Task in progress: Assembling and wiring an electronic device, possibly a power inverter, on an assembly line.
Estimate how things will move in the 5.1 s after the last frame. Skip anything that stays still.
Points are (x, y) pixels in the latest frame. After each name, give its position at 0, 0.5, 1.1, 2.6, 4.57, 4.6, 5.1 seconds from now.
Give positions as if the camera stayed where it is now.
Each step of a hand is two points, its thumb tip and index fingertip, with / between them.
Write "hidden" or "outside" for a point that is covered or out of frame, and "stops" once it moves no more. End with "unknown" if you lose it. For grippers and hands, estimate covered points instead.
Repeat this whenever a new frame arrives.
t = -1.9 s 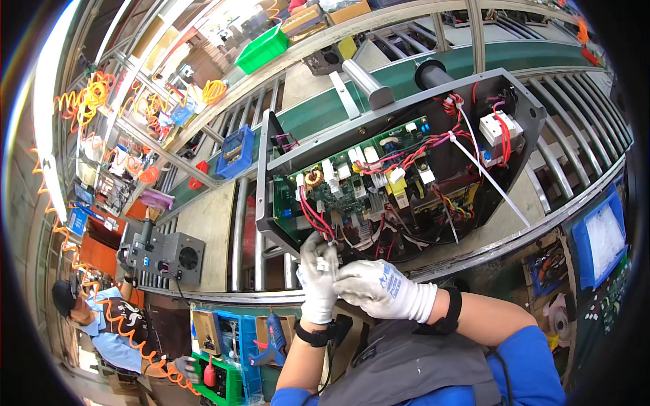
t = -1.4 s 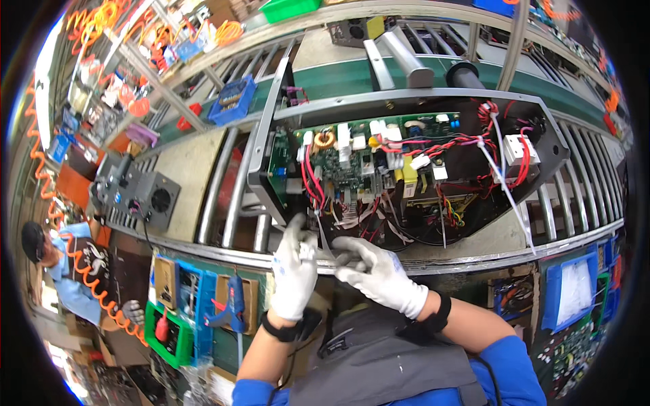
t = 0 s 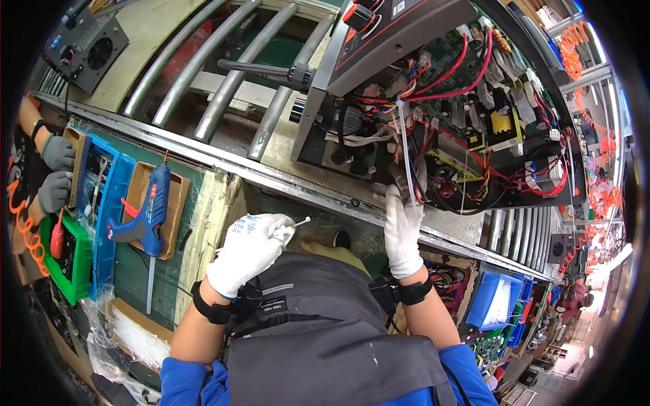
short white cable tie: (300, 223) (318, 225) (312, 212) hidden (363, 147) (363, 148) (356, 154)
bunch of white cable ties: (282, 233) (297, 232) (294, 226) (299, 133) (282, 137) (282, 138) (296, 143)
left hand: (287, 230)/(288, 231) (306, 230)/(305, 230) (304, 219)/(310, 212) (329, 119)/(342, 106) (324, 142)/(333, 131) (323, 141)/(332, 130) (348, 150)/(348, 135)
right hand: (392, 198)/(399, 175) (365, 171)/(364, 156) (381, 148)/(368, 136) (341, 129)/(340, 119) (358, 156)/(359, 144) stops

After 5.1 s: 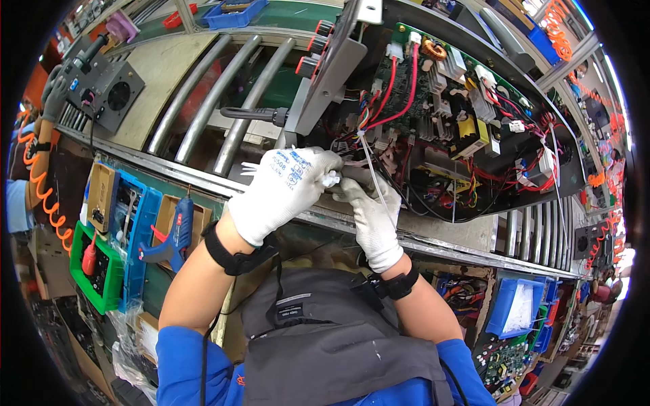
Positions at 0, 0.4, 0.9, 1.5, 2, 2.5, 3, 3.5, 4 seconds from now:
short white cable tie: hidden hidden hidden (365, 244) (374, 214) (381, 188) (381, 181) (386, 188) (377, 198)
left hand: (334, 176)/(333, 163) (332, 152)/(324, 149) (327, 189)/(325, 173) (311, 211)/(309, 208) (349, 237)/(345, 238) (367, 181)/(369, 175) (369, 191)/(375, 179) (375, 202)/(376, 198) (372, 209)/(381, 198)
right hand: (346, 181)/(345, 174) (339, 212)/(338, 205) (353, 217)/(353, 197) (391, 242)/(387, 235) (387, 228)/(391, 219) (387, 222)/(379, 206) (377, 212)/(378, 206) (379, 212)/(392, 189) (377, 215)/(382, 207)

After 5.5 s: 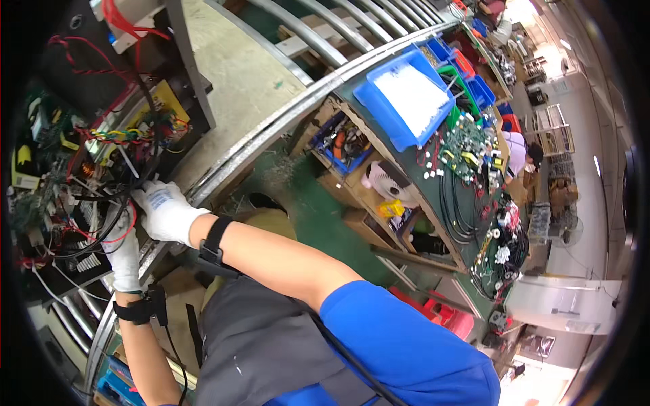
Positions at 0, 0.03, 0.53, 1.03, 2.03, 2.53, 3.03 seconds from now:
left hand: (127, 217)/(125, 206) (126, 215)/(123, 205) (132, 220)/(129, 208) (185, 261)/(187, 260) (136, 208)/(135, 207) (128, 219)/(132, 210) (122, 237)/(114, 223)
right hand: (146, 214)/(139, 194) (147, 216)/(140, 194) (145, 218)/(142, 200) (184, 239)/(177, 229) (180, 195)/(174, 188) (154, 207)/(155, 207) (141, 212)/(142, 203)

